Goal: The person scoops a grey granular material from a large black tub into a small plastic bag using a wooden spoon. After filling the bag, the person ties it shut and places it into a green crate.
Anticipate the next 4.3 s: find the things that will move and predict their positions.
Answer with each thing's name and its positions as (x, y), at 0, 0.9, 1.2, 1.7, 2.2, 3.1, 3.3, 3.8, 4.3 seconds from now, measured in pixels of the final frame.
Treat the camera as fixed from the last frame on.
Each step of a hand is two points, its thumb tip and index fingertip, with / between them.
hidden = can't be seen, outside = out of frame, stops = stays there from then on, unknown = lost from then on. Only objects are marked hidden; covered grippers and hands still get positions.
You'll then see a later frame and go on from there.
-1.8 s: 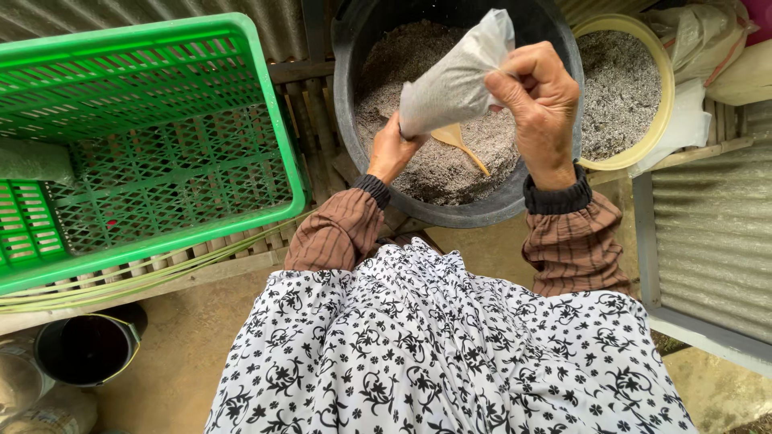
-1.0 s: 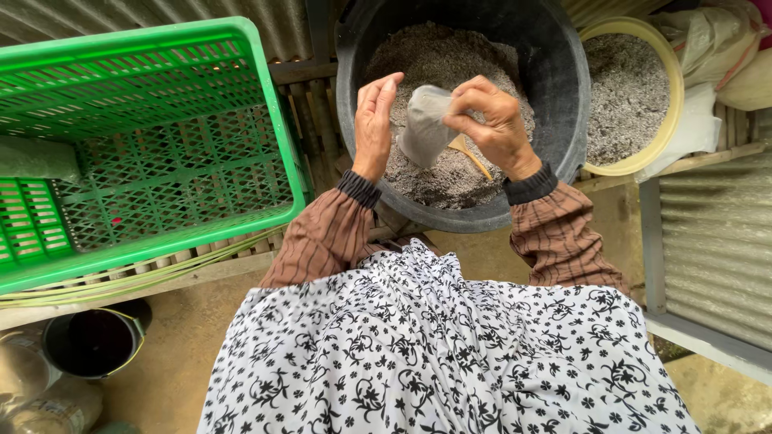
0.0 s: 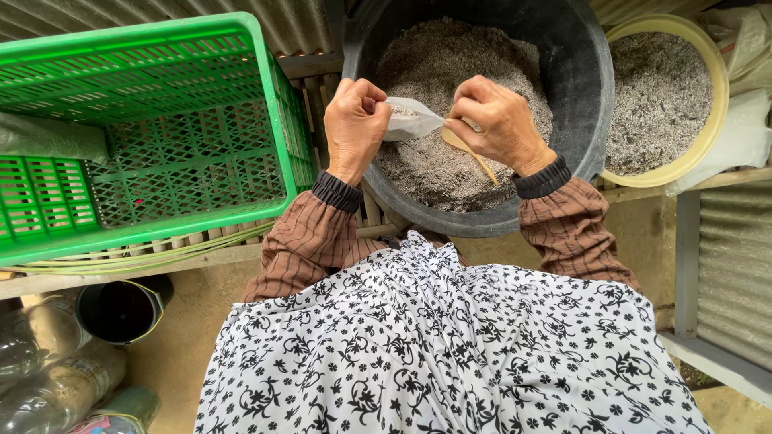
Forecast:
filled small plastic bag: (408, 121) (413, 110) (421, 107) (424, 101) (413, 99) (402, 104) (401, 102) (398, 103) (391, 112)
left hand: (380, 101)/(381, 103) (428, 130)/(427, 91) (427, 128)/(426, 94) (419, 116)/(419, 85) (391, 93)/(388, 78) (393, 108)/(390, 93) (386, 100)/(385, 90) (386, 109)/(384, 93) (399, 141)/(360, 91)
right hand: (440, 129)/(454, 118) (418, 115)/(427, 110) (406, 107)/(409, 96) (447, 110)/(447, 96) (450, 94)/(458, 87) (429, 103)/(425, 98) (427, 99)/(424, 99) (420, 92)/(418, 91) (403, 102)/(401, 93)

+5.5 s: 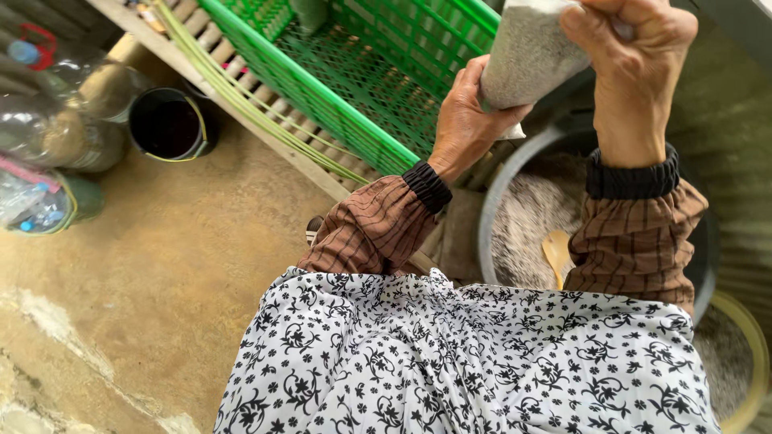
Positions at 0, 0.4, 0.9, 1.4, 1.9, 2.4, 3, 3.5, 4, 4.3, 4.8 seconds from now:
filled small plastic bag: (534, 51) outside (316, 5) (307, 35) (312, 34) (313, 41) (314, 39) (312, 29) (306, 13) (285, 14) (247, 17)
left hand: (531, 106)/(502, 58) (398, 46)/(368, 12) (314, 12)/outside (304, 35)/(297, 25) (298, 37)/(301, 38) (297, 41)/(297, 34) (300, 50)/(300, 33) (298, 50)/(296, 32) (308, 32)/(301, 31) outside (315, 18)/outside
right hand: (570, 9)/(575, 11) outside outside (304, 30)/(305, 26) (340, 32)/(342, 28) (327, 70)/(328, 67) (326, 65)/(323, 62) (309, 69)/(308, 65) (330, 31)/(327, 18) outside (317, 26)/outside

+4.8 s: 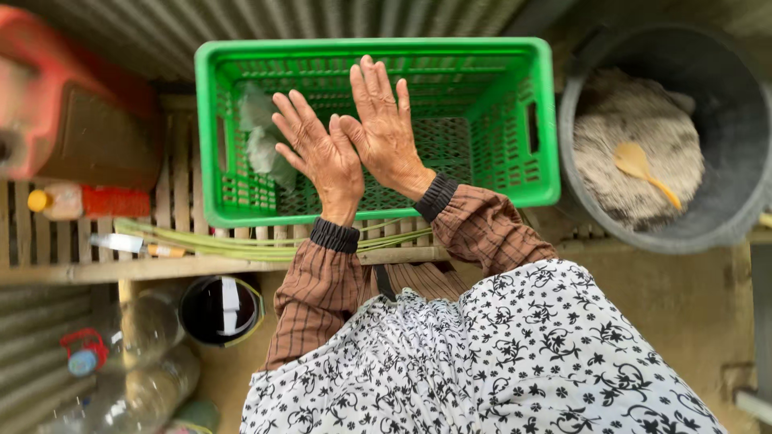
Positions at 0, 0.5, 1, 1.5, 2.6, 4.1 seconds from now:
left hand: (337, 120)/(292, 95) (473, 177)/(453, 135) (588, 317)/(587, 277) (661, 401)/(665, 360) outside outside
right hand: (342, 124)/(358, 73) (474, 182)/(517, 151) (593, 325)/(633, 314) (666, 411)/(702, 407) outside outside

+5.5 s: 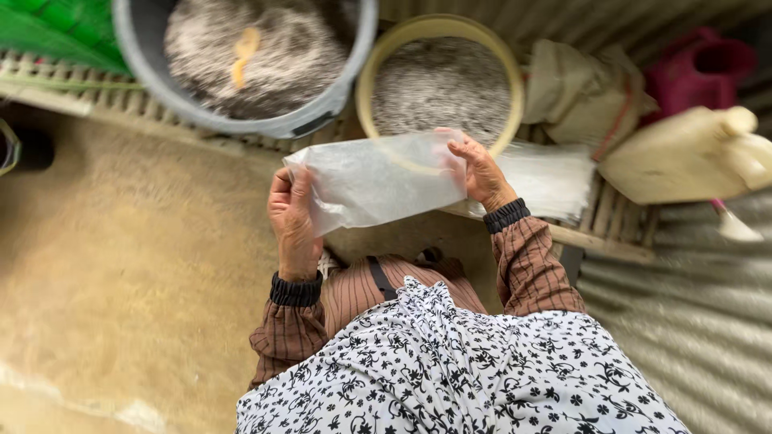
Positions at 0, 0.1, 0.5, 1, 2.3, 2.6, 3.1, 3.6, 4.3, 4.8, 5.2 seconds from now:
clear small plastic bag: (378, 180) (336, 171) (147, 75) (136, 77) (94, 37) (118, 56) (159, 88) (155, 82) (170, 88) (185, 76) (174, 89)
wooden spoon: (244, 53) (244, 53) (244, 53) (244, 53) hidden hidden hidden (255, 121) (269, 106) (282, 94) (248, 66)
left hand: (299, 174)/(305, 176) (240, 171)/(252, 173) (48, 99)/(69, 95) (73, 44)/(88, 44) (58, 47)/(21, 20) (74, 59)/(56, 40) (114, 79)/(107, 76) (128, 69)/(130, 57) (145, 79)/(154, 55) (164, 62)/(164, 33) (209, 71)/(203, 35)
right hand: (451, 147)/(442, 132) (407, 141)/(398, 117) (214, 57)/(217, 27) (137, 42)/(115, 35) (82, 35)/(70, 6) (101, 69)/(108, 20) (169, 84)/(173, 72) (256, 133)/(264, 135) (275, 117)/(272, 109) (273, 107)/(276, 97) (228, 79)/(234, 68)

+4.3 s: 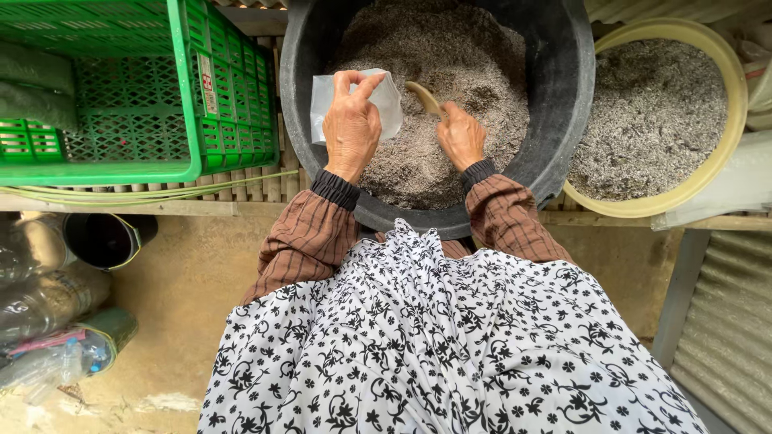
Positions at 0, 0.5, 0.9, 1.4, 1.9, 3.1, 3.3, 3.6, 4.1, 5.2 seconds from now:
clear small plastic bag: (374, 106) (396, 95) (364, 102) (363, 101) (403, 78) (367, 99) (370, 96) (411, 71) (412, 78) (417, 87)
wooden spoon: (428, 101) (481, 102) (474, 82) (456, 79) (469, 109) (461, 76) (476, 62) (479, 78) (487, 91) (490, 93)
left hand: (364, 105)/(380, 76) (395, 86)/(399, 51) (425, 87)/(423, 42) (425, 85)/(422, 43) (402, 84)/(402, 46) (431, 88)/(423, 42) (423, 84)/(419, 42) (407, 85)/(414, 42) (408, 88)/(409, 47) (415, 93)/(411, 48)
right hand: (447, 120)/(443, 110) (499, 129)/(497, 115) (495, 116)/(492, 97) (461, 128)/(476, 92) (483, 132)/(485, 116) (463, 126)/(481, 87) (477, 121)/(498, 85) (491, 106)/(497, 83) (499, 120)/(498, 105) (501, 128)/(509, 103)

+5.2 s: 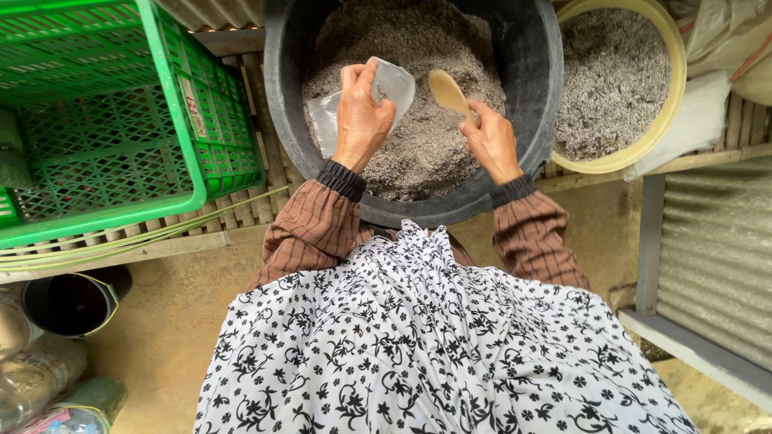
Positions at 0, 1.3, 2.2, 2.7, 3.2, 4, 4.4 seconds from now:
clear small plastic bag: (384, 96) (338, 116) (366, 92) (340, 115) (320, 121) (352, 107) (363, 100)
wooden spoon: (451, 96) (421, 76) (418, 109) (442, 76) (399, 85) (405, 129) (427, 100)
left hand: (382, 103)/(373, 61) (393, 100)/(378, 58) (365, 102)/(351, 60) (390, 97)/(377, 55) (378, 102)/(362, 60) (354, 120)/(343, 74) (366, 116)/(354, 70)
right hand: (466, 127)/(470, 104) (430, 127)/(439, 88) (435, 128)/(429, 119) (465, 110)/(459, 90) (407, 138)/(419, 102) (410, 150)/(410, 140) (437, 137)/(435, 119)

